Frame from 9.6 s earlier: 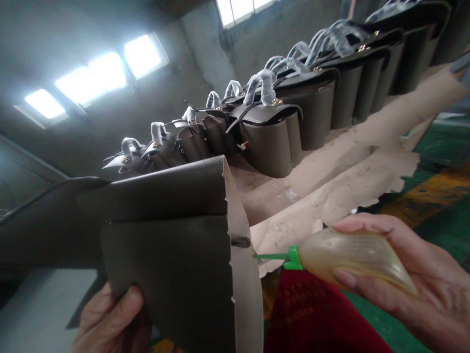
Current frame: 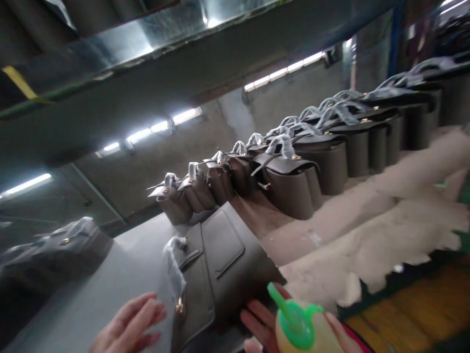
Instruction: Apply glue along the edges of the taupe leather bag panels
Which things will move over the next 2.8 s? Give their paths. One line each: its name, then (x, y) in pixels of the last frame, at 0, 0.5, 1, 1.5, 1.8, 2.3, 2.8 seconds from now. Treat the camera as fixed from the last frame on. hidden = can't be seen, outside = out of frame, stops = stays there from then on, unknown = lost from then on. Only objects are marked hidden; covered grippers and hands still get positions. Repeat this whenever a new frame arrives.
glue squeeze bottle with green nozzle: hidden hidden hidden (352, 249) (356, 257) (345, 247) (384, 299)
unfinished taupe leather bag: hidden (227, 268) (238, 267) (238, 264) (237, 267) (239, 265) (237, 274)

